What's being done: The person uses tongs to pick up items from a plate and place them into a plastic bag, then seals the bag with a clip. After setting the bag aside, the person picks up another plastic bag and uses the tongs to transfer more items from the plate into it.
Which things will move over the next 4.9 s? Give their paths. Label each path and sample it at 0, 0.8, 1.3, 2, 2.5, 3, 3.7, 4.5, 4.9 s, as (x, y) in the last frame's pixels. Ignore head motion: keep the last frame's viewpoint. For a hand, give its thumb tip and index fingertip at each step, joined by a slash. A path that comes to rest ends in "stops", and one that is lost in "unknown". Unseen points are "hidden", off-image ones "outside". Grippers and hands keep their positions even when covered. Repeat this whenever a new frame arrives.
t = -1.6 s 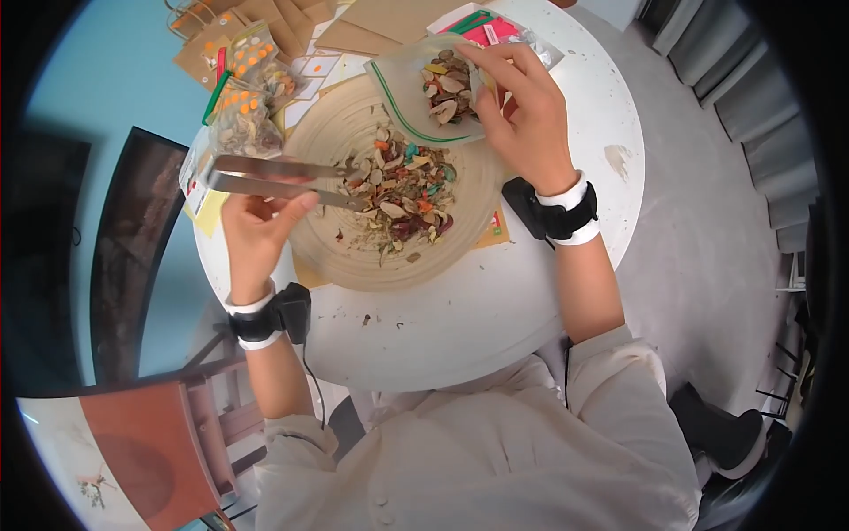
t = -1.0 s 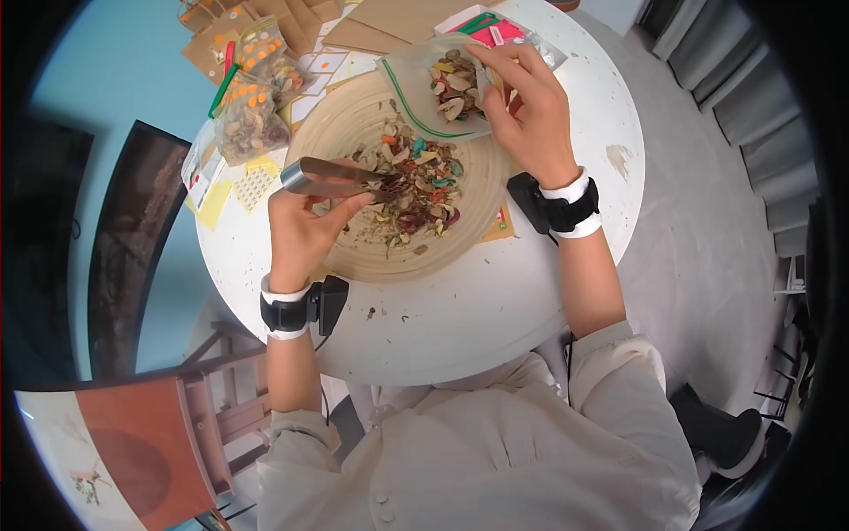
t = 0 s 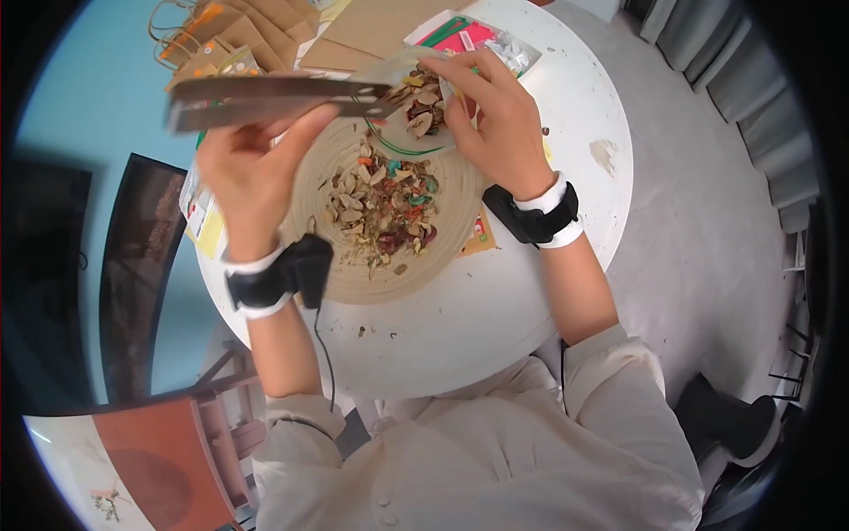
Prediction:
metal tongs: (279, 101) (287, 163) (313, 164) (324, 166) (319, 180) (245, 134) (343, 189) (333, 158) (279, 250)
clear plastic bag with green zip: (414, 101) (400, 108) stops
left hand: (320, 113)/(292, 83) (309, 174)/(293, 159) (320, 163)/(315, 159) (355, 179)/(340, 164) (344, 197)/(329, 183) (280, 135)/(258, 127) (382, 209)/(369, 180) (360, 174)/(347, 147) (327, 264)/(320, 221)

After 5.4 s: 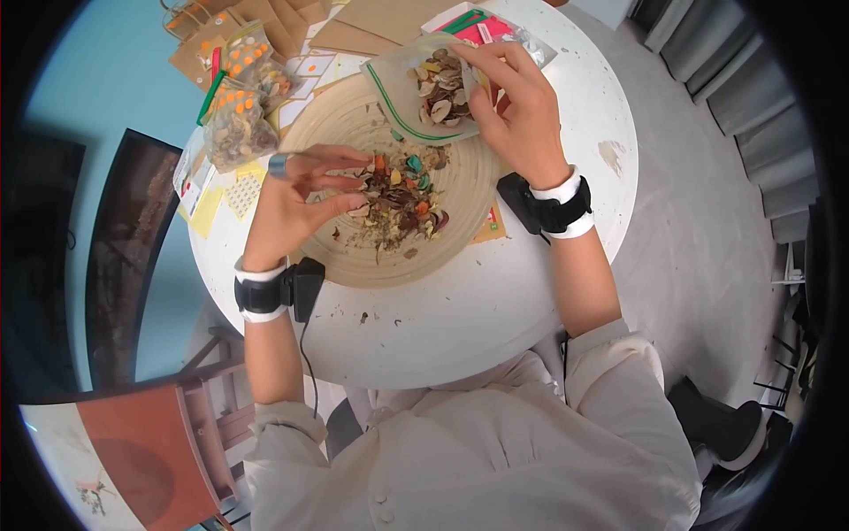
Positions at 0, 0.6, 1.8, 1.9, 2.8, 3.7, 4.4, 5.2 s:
metal tongs: (321, 174) (346, 159) (372, 189) (355, 184) (297, 177) (278, 166) (260, 158) (290, 213)
left hand: (360, 199)/(360, 159) (370, 184)/(365, 152) (389, 219)/(390, 184) (377, 212)/(377, 184) (305, 179)/(296, 169) (308, 169)/(286, 149) (274, 164)/(257, 152) (308, 224)/(297, 200)

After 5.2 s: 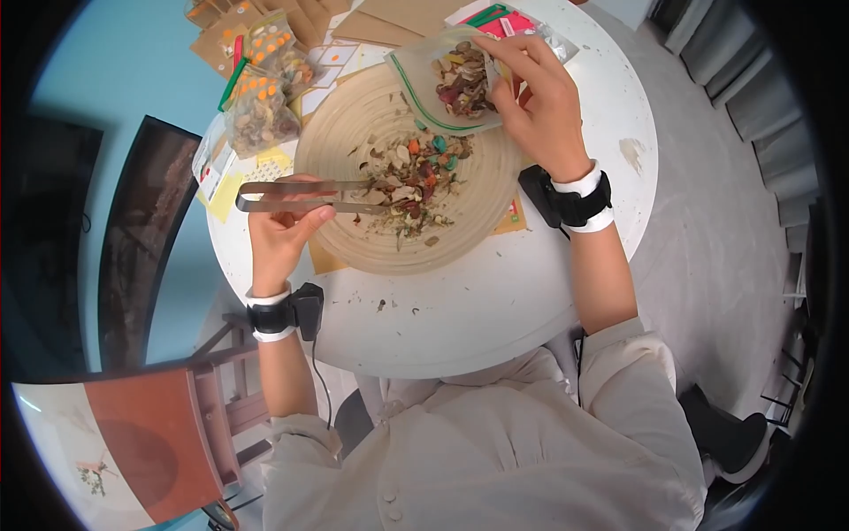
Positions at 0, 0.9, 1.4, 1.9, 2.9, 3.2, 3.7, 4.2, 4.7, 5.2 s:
metal tongs: (312, 196) (324, 57) (320, 154) (346, 151) (343, 68) (348, 147) (341, 151) (333, 143) (361, 161) (316, 92)
left hand: (330, 208)/(319, 184) (357, 62)/(327, 38) (340, 171)/(326, 130) (376, 168)/(363, 139) (371, 77)/(343, 52) (371, 165)/(358, 124) (368, 168)/(358, 140) (339, 143)/(331, 136) (387, 172)/(371, 152) (352, 93)/(328, 76)

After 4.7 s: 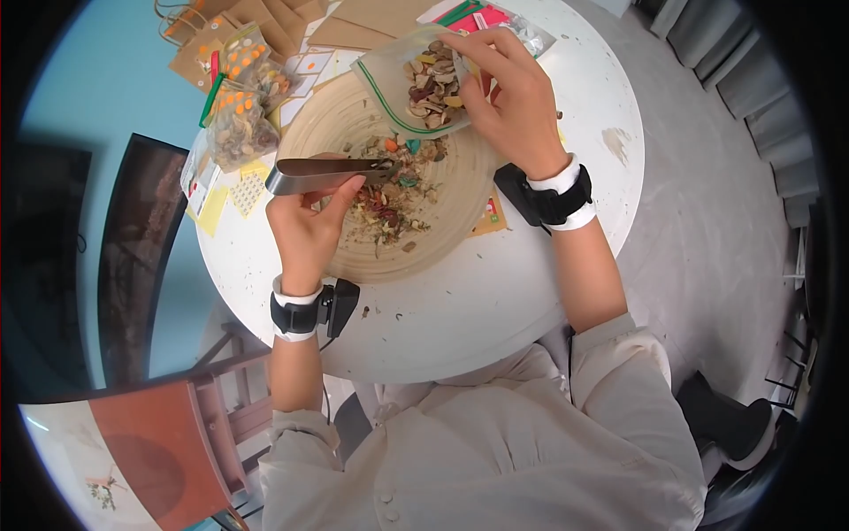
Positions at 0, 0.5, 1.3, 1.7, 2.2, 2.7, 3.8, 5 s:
metal tongs: (332, 173) (274, 112) (334, 110) (341, 108) (270, 177) (310, 195) (327, 84) (291, 195)
left hand: (358, 182)/(341, 163) (309, 110)/(285, 94) (357, 124)/(342, 99) (382, 125)/(366, 117) (287, 179)/(273, 162) (322, 197)/(310, 177) (357, 92)/(332, 62) (316, 202)/(304, 175)
right hand: (474, 77)/(445, 40) (479, 73)/(448, 34) (481, 71)/(461, 29) (480, 72)/(454, 27) (469, 77)/(446, 39) (468, 76)/(445, 37) (471, 75)/(449, 39) (467, 75)/(438, 36)

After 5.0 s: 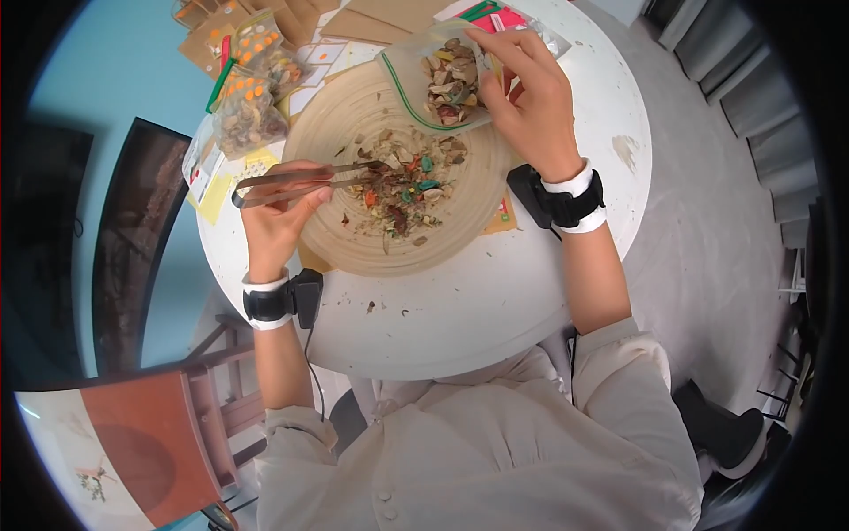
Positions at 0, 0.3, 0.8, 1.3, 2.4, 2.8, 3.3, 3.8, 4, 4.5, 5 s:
metal tongs: (302, 183) (292, 169) (303, 187) (275, 146) (302, 209) (275, 148) (263, 156) (289, 186) (275, 163) (299, 132) (356, 174)
left hand: (328, 192)/(317, 163) (316, 175)/(298, 149) (329, 196)/(315, 175) (301, 144)/(276, 122) (331, 215)/(314, 191) (307, 149)/(284, 125) (292, 162)/(268, 133) (311, 195)/(295, 174) (302, 166)/(280, 142) (338, 143)/(315, 104) (386, 193)/(376, 161)

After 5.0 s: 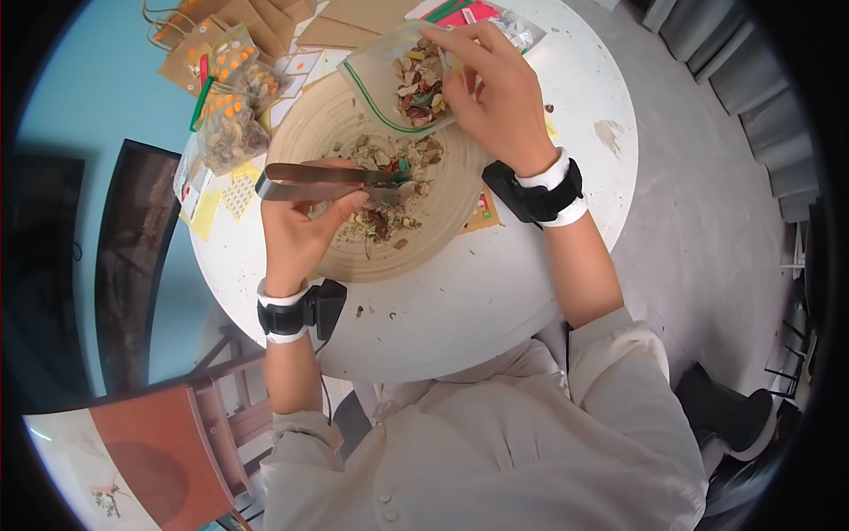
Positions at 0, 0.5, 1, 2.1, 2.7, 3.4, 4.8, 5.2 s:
metal tongs: (329, 183) (261, 126) (286, 165) (242, 177) (269, 168) (332, 147) (309, 194) (317, 213)
left hand: (360, 199)/(348, 169) (307, 130)/(276, 96) (309, 179)/(293, 145) (281, 171)/(253, 145) (279, 163)/(269, 161) (361, 154)/(339, 138) (326, 197)/(308, 178) (348, 216)/(330, 197)

